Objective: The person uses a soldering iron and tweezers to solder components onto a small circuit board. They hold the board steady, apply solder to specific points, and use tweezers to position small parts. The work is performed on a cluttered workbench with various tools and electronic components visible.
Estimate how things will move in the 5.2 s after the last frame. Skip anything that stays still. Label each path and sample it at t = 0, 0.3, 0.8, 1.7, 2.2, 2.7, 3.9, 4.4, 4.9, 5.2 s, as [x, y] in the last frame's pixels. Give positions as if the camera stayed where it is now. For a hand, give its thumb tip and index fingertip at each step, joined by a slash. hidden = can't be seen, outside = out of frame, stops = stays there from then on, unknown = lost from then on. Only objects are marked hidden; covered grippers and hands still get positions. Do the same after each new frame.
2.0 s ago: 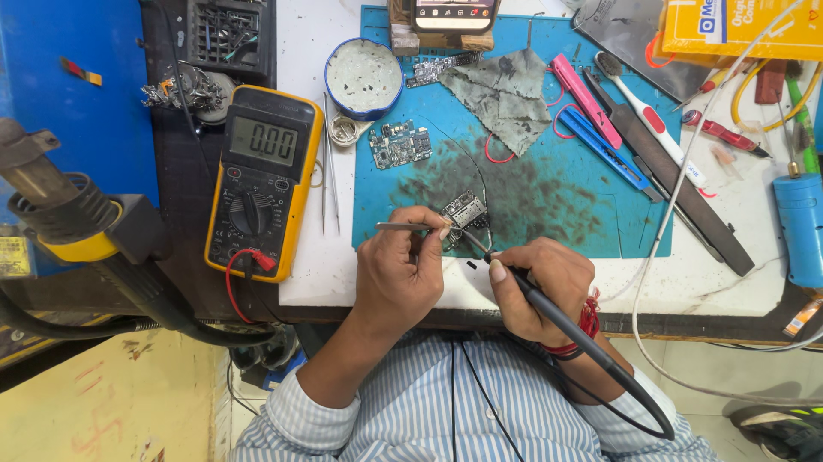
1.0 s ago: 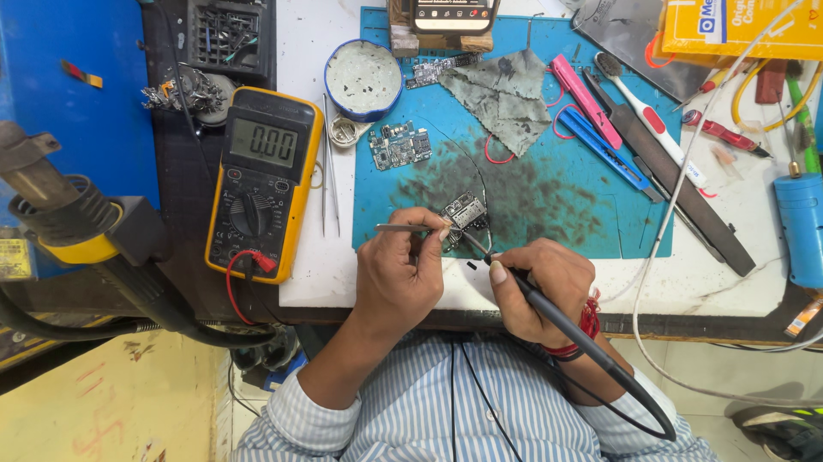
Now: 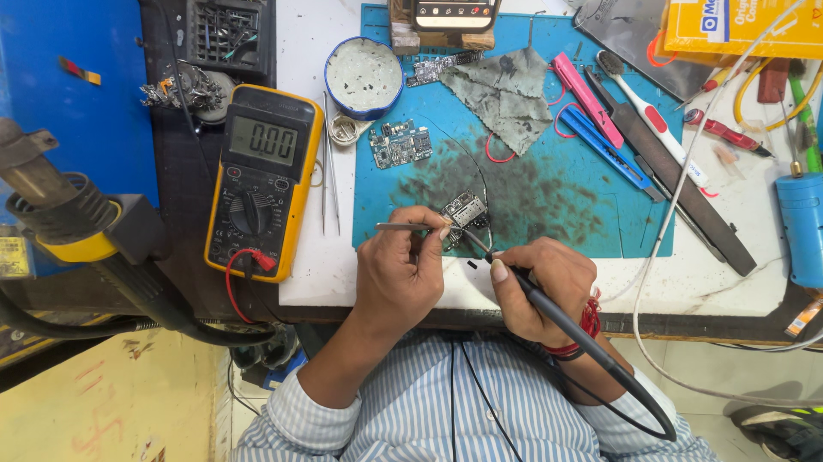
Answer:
black soldering iron: [540, 302] [540, 302] [540, 302] [540, 302] [540, 300] [540, 301] [585, 284] [552, 296] [543, 295] [543, 296]
right hand: [499, 262]/[506, 257] [497, 262]/[505, 256] [499, 261]/[505, 257] [498, 263]/[503, 256] [498, 263]/[504, 257] [499, 262]/[504, 257] [539, 231]/[544, 221] [512, 256]/[519, 256] [500, 257]/[509, 256] [500, 257]/[510, 255]

